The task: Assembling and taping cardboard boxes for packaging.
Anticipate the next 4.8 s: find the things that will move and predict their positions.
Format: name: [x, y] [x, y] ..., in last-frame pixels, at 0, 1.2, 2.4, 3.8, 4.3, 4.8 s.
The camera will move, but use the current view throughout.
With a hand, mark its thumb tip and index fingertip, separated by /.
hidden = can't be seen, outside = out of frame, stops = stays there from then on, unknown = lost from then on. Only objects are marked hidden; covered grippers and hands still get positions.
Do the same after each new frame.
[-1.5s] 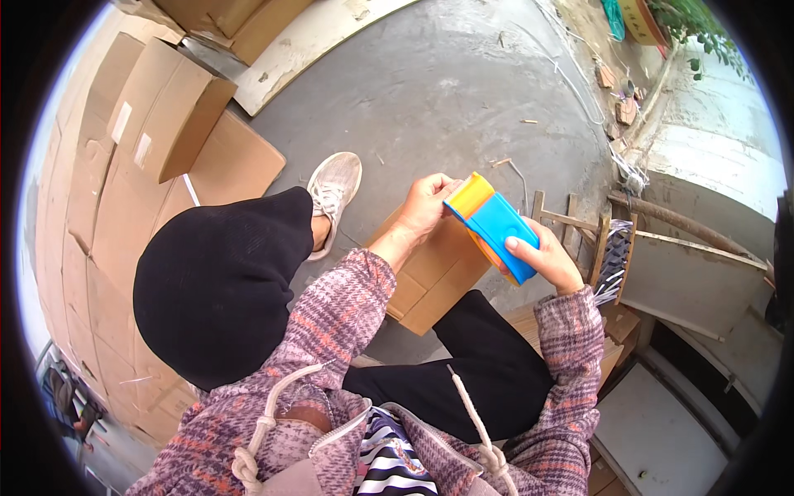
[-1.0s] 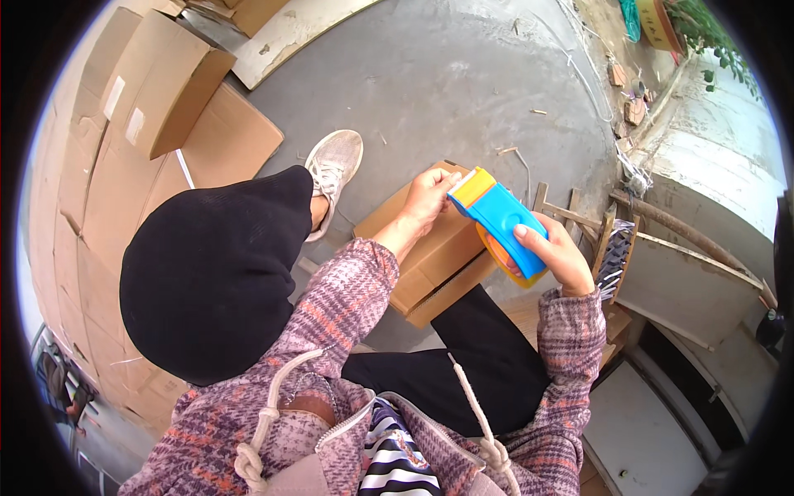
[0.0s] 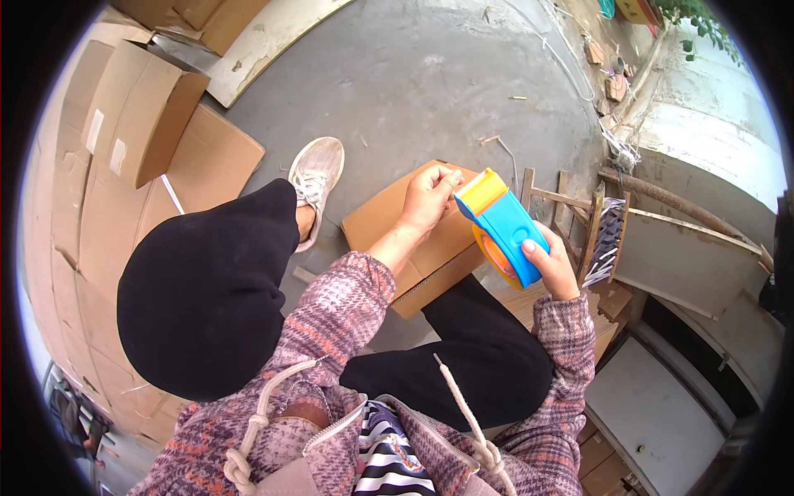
blue and orange tape dispenser: [501, 227] [499, 256] [492, 244] [491, 237] [482, 238] [481, 242]
small brown cardboard box: [422, 241] [422, 241] [426, 241] [440, 248] [451, 245] [448, 244]
left hand: [460, 175]/[462, 187] [456, 186]/[449, 191] [439, 266]/[441, 221] [427, 277]/[448, 247] [415, 277]/[442, 282] [412, 279]/[437, 284]
right hand: [524, 241]/[516, 234] [515, 264]/[509, 262] [509, 245]/[500, 247] [497, 223]/[486, 239] [485, 224]/[481, 238] [490, 236]/[479, 247]

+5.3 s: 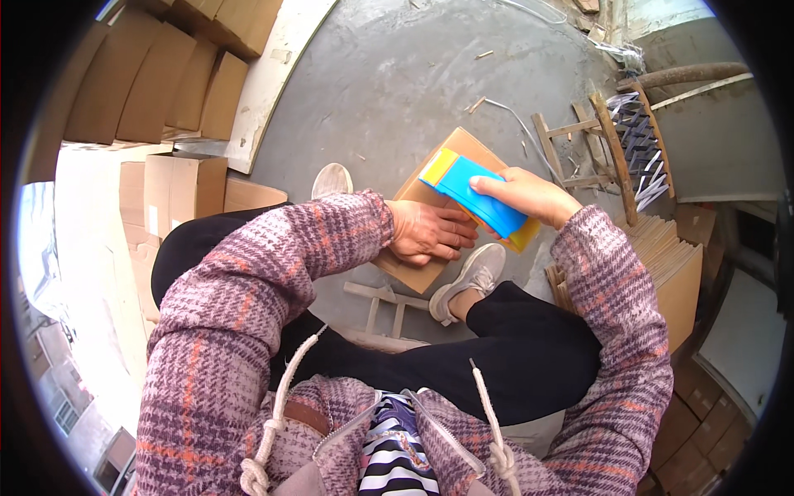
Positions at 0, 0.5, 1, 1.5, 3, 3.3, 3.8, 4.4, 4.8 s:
blue and orange tape dispenser: [478, 196] [529, 243] [516, 232] [511, 230] [638, 164] [635, 144] [641, 162] stops
small brown cardboard box: [439, 211] [441, 208] [442, 205] [443, 204] [443, 204] [441, 205] [448, 206] [445, 208] [448, 188]
left hand: [429, 260]/[457, 256] [422, 258]/[454, 256] [431, 255]/[465, 223] [431, 257]/[463, 201] [430, 242]/[455, 190] [441, 205]/[403, 154] [453, 198]/[424, 162] [452, 185]/[426, 171] [442, 161]/[412, 154]
right hand: [477, 183]/[488, 202] [539, 237]/[536, 244] [520, 228]/[526, 236] [510, 227]/[510, 236] [630, 160]/[630, 182] [628, 143]/[649, 141] [508, 171]/[527, 161] [485, 174]/[461, 169] [482, 161]/[464, 162]

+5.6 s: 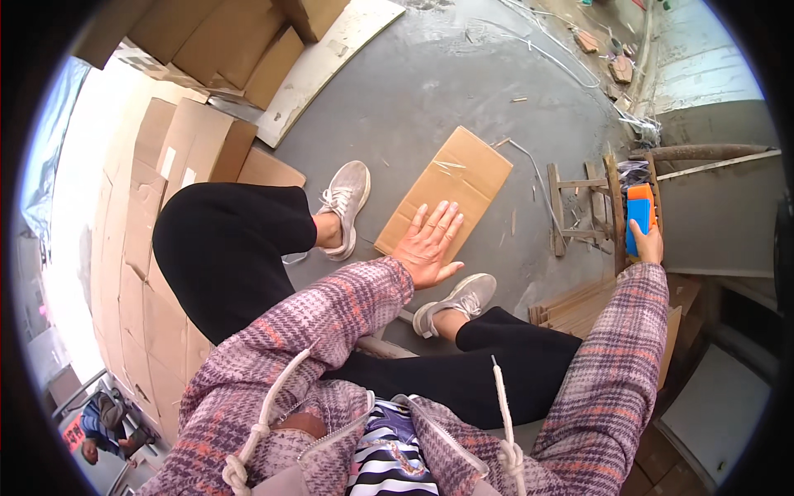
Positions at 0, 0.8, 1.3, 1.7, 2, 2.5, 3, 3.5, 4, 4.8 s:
blue and orange tape dispenser: [640, 217] [478, 298] [480, 283] [486, 292] [482, 291] [481, 295] [450, 268] [439, 256] [451, 256] [449, 256]
left hand: [459, 265]/[459, 216] [444, 250]/[459, 250] [447, 259]/[461, 252] [457, 265]/[468, 260] [451, 253]/[460, 257] [444, 237]/[462, 256] [421, 223]/[426, 231] [364, 182]/[369, 189] [394, 202]/[397, 205] [420, 228]/[410, 211]
right hand: [630, 220]/[645, 230] [492, 336]/[506, 297] [487, 326]/[500, 283] [493, 330]/[507, 297] [492, 325]/[506, 300] [492, 329]/[503, 304] [466, 299]/[477, 278] [461, 266]/[481, 269] [463, 264]/[485, 265] [457, 254]/[483, 262]

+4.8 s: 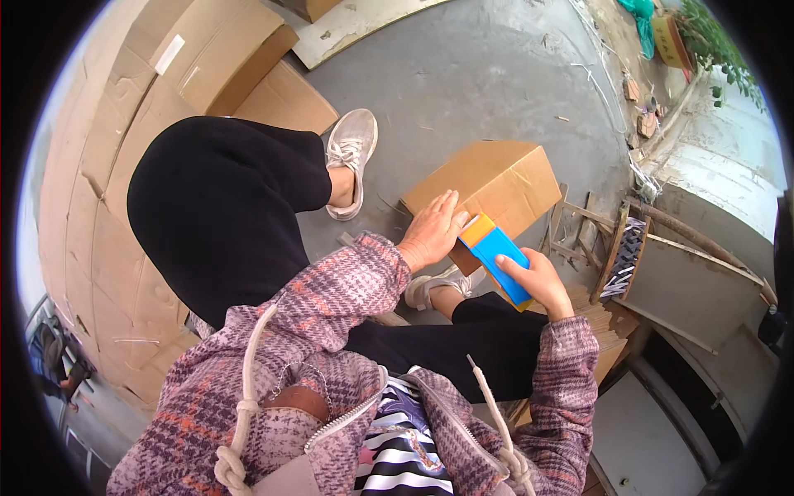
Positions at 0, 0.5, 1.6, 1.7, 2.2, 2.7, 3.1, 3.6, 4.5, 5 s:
blue and orange tape dispenser: [498, 259] [499, 260] [511, 290] [511, 288] [504, 288] [489, 274] [484, 260] [628, 274] stops
small brown cardboard box: [484, 196] [490, 196] [499, 203] [497, 201] [503, 206] [504, 209] [508, 211] [503, 208] [476, 190] [488, 208]
left hand: [466, 217]/[451, 191] [468, 196]/[457, 177] [476, 211]/[489, 176] [474, 213]/[498, 191] [473, 230]/[496, 212] [474, 235]/[496, 214] [480, 239]/[503, 219] [473, 221]/[475, 161] [455, 174]/[445, 166] [475, 255]/[455, 240]
right hand: [501, 257]/[510, 265] [494, 254]/[498, 264] [497, 276]/[500, 276] [496, 273]/[499, 273] [492, 285]/[486, 276] [473, 262]/[477, 267] [465, 244]/[473, 243] [616, 259]/[620, 272] [495, 205]/[478, 196] [503, 194]/[500, 180]

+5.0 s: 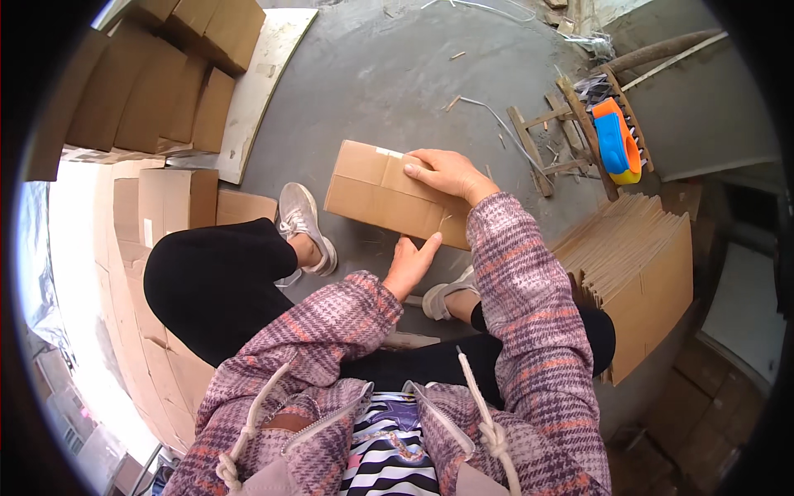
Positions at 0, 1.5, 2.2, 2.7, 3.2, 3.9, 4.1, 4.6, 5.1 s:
blue and orange tape dispenser: [615, 143] [477, 257] [409, 215] [388, 197] [397, 193] [394, 193] [398, 190] [390, 193] [475, 217]
small brown cardboard box: [399, 192] [378, 202] [378, 202] [378, 202] [378, 202] [381, 207] [373, 212] [385, 205] [391, 201]
left hand: [437, 238]/[420, 236] [435, 216]/[446, 207] [313, 162]/[315, 170] [315, 162]/[318, 168] [349, 168]/[351, 173] [354, 164]/[347, 166] [365, 163]/[352, 160] [364, 164]/[353, 167] [361, 167]/[356, 171]
right hand: [407, 169]/[408, 158] [495, 292]/[509, 252] [426, 219]/[453, 208] [392, 198]/[431, 191] [396, 191]/[434, 192] [391, 186]/[427, 191] [393, 182]/[428, 188] [395, 181]/[418, 195] [481, 210]/[494, 217]

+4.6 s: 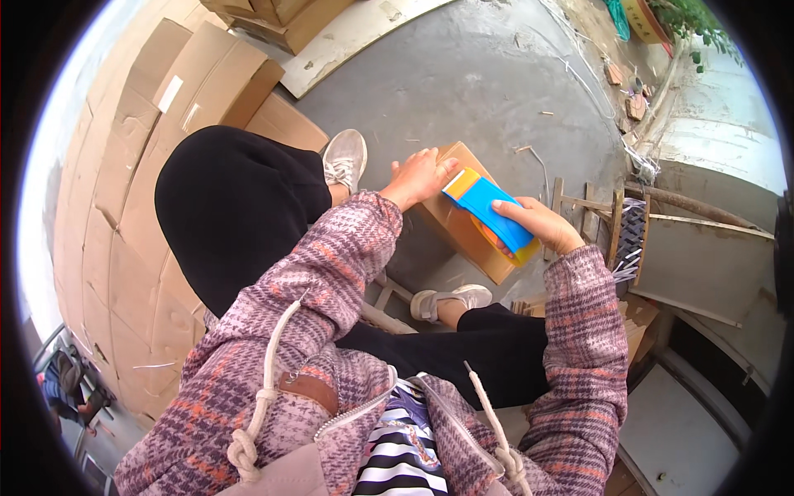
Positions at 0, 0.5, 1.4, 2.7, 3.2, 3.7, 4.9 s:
blue and orange tape dispenser: [491, 212] [526, 263] [511, 256] [533, 289] [527, 285] [532, 301] [588, 248]
small brown cardboard box: [464, 212] [469, 211] [483, 218] [489, 222] [488, 220] [499, 229] [495, 224]
left hand: [456, 163]/[434, 155] [449, 163]/[433, 159] [480, 204]/[487, 165] [492, 218]/[495, 167] [505, 246]/[520, 216] stops
right hand: [496, 204]/[494, 220] [533, 260]/[528, 266] [510, 249]/[512, 252] [536, 288]/[535, 289] [531, 284]/[525, 283] [537, 303]/[530, 299] [577, 246]/[582, 253]

